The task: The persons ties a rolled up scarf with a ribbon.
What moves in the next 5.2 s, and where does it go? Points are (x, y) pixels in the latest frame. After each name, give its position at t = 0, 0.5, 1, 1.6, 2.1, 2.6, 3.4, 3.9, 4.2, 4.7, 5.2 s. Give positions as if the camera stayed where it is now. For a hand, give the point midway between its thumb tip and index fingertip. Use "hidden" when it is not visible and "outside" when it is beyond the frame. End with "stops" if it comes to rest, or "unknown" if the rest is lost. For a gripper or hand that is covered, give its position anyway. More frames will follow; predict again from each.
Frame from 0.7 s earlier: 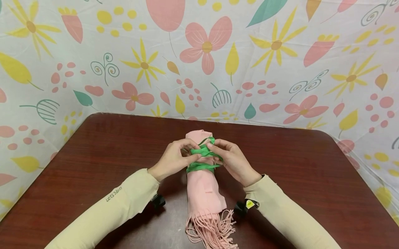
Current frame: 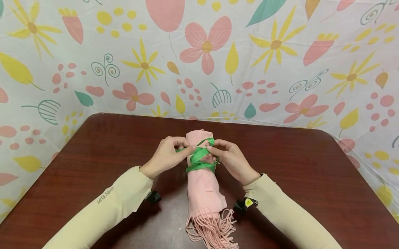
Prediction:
left hand: (200, 152) (212, 156) (212, 157) (209, 153) (206, 150) (205, 150) (198, 147) (195, 152) (190, 154) (183, 156) (177, 159)
right hand: (214, 147) (212, 147) (213, 147) (214, 145) (215, 146) (218, 148) (217, 148) (219, 148) (222, 149) (229, 152) (236, 155)

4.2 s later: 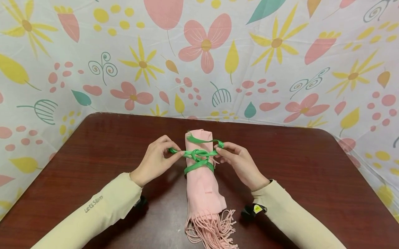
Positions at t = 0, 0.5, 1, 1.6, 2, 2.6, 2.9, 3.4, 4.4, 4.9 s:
green ribbon: (198, 154) (199, 156) (200, 158) (200, 161) (200, 162) stops
left hand: (189, 154) (182, 156) (176, 160) (172, 162) (169, 163) (165, 165) (164, 166) (160, 167) (160, 164) (156, 163)
right hand: (222, 149) (229, 153) (235, 155) (242, 157) (246, 159) (250, 162) (251, 163) (254, 165) (256, 163) (259, 165)

